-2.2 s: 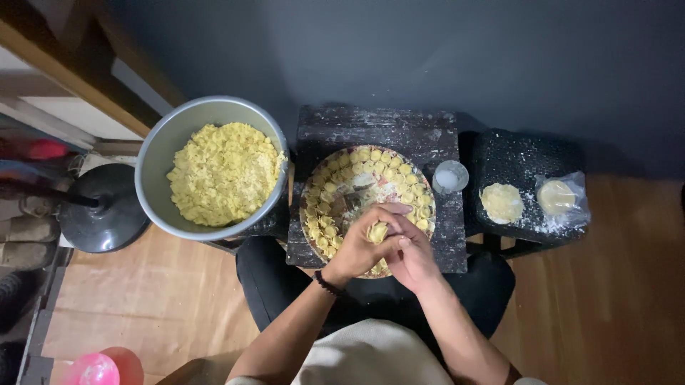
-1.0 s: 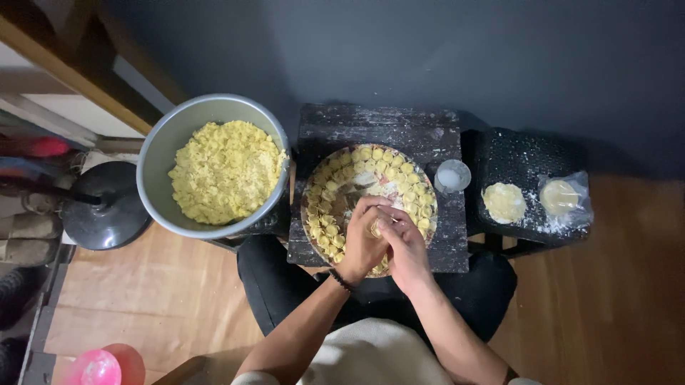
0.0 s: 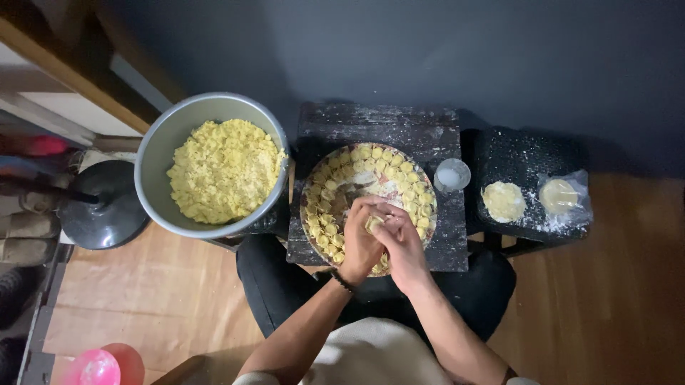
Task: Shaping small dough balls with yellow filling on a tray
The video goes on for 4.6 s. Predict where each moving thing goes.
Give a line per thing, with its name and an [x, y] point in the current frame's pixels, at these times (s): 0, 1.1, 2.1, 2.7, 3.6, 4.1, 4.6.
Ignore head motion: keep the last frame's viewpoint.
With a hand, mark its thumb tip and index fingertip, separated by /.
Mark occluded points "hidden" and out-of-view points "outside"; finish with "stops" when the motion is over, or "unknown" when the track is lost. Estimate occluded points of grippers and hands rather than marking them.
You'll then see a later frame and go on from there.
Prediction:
small yellow-filled dumpling: [374, 224] [372, 221] [369, 219] [374, 228] [401, 216] hidden hidden
left hand: [398, 220]/[385, 219] [399, 219]/[384, 218] [395, 213]/[387, 213] [402, 231]/[390, 228] [358, 224]/[360, 216] [366, 230]/[370, 227] [351, 204]/[351, 200]
right hand: [374, 226]/[380, 207] [377, 226]/[377, 206] [390, 227]/[388, 219] [387, 232]/[386, 236] [398, 218]/[397, 209] [382, 231]/[385, 224] [355, 226]/[352, 201]

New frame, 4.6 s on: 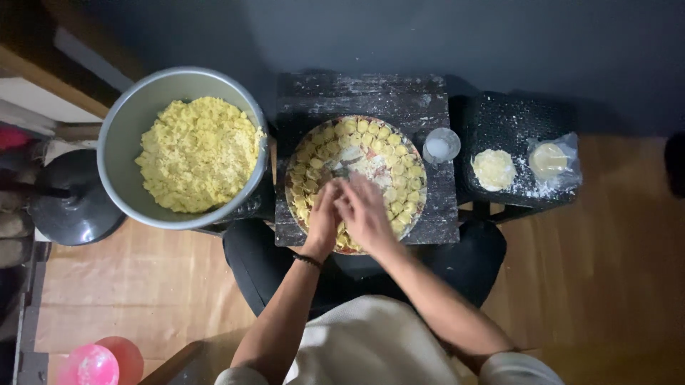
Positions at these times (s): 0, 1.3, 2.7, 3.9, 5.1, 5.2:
thin round dough wrapper: hidden hidden hidden [488, 165] [427, 196] [425, 202]
left hand: [339, 184]/[339, 179] [367, 199]/[374, 193] [345, 196]/[350, 188] [287, 210]/[289, 209] [424, 192]/[421, 182] [425, 194]/[421, 182]
right hand: [345, 206]/[339, 181] [421, 219]/[426, 205] [449, 163]/[469, 146] [494, 163]/[500, 161] [437, 187]/[433, 175] [429, 188]/[421, 182]

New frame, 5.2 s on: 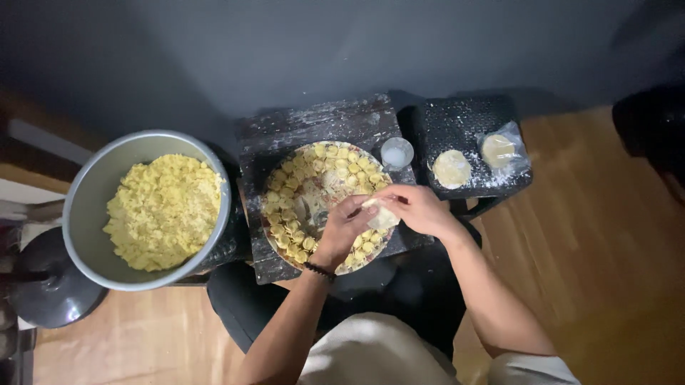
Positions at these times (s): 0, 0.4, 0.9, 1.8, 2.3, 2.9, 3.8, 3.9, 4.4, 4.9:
thin round dough wrapper: [381, 212] [369, 210] [366, 204] [376, 225] [370, 224] [367, 224] [368, 220] [367, 220] [364, 219] [358, 216]
left hand: [378, 205]/[375, 194] [368, 204]/[364, 200] [363, 205]/[354, 190] [372, 216]/[371, 210] [371, 215]/[371, 207] [368, 217]/[369, 211] [362, 212]/[364, 206] [360, 211]/[362, 205] [358, 209]/[358, 203] [353, 208]/[351, 203]
right hand: [381, 198]/[375, 194] [373, 204]/[369, 196] [377, 206]/[374, 194] [380, 213]/[380, 203] [371, 214]/[373, 204] [377, 211]/[375, 204] [375, 208]/[376, 203] [376, 208]/[377, 203] [373, 208]/[375, 202] [371, 205]/[374, 195]

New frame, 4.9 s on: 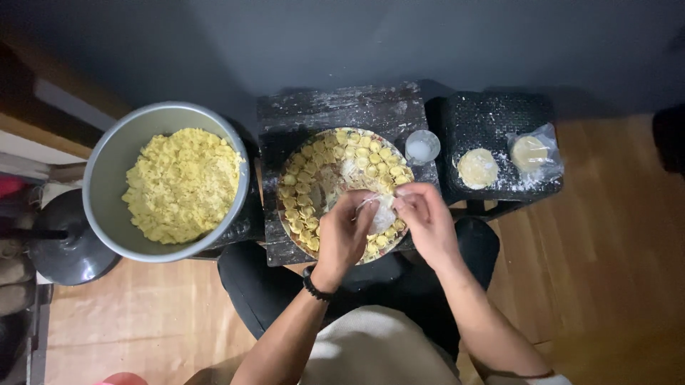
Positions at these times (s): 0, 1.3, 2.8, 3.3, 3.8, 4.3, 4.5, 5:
thin round dough wrapper: [380, 211] [381, 214] [380, 211] [375, 213] [353, 229] [153, 216] [141, 213] [150, 199]
small filling-coated spoon: [237, 158] [237, 158] [237, 158] [237, 158] [237, 158] [237, 158] [226, 165] [224, 175]
left hand: [376, 202]/[374, 197] [378, 202]/[379, 199] [377, 203]/[385, 198] [373, 203]/[379, 201] [351, 215]/[351, 225] [133, 213]/[144, 208] [108, 211]/[129, 199] [119, 196]/[141, 180]
right hand: [394, 201]/[398, 190] [389, 209]/[386, 198] [407, 210]/[408, 186] [388, 207]/[392, 193] [351, 225]/[351, 195] [220, 188]/[218, 159] [222, 177]/[226, 168] [233, 201]/[224, 179]

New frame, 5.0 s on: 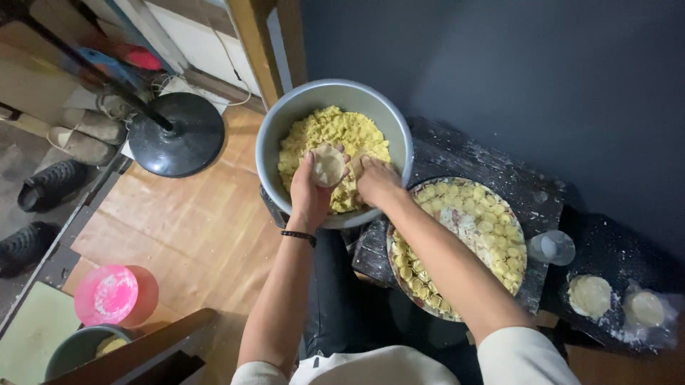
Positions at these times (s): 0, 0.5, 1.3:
right hand: [359, 195]/[361, 172] [356, 176]/[356, 180] [354, 173]/[354, 174]

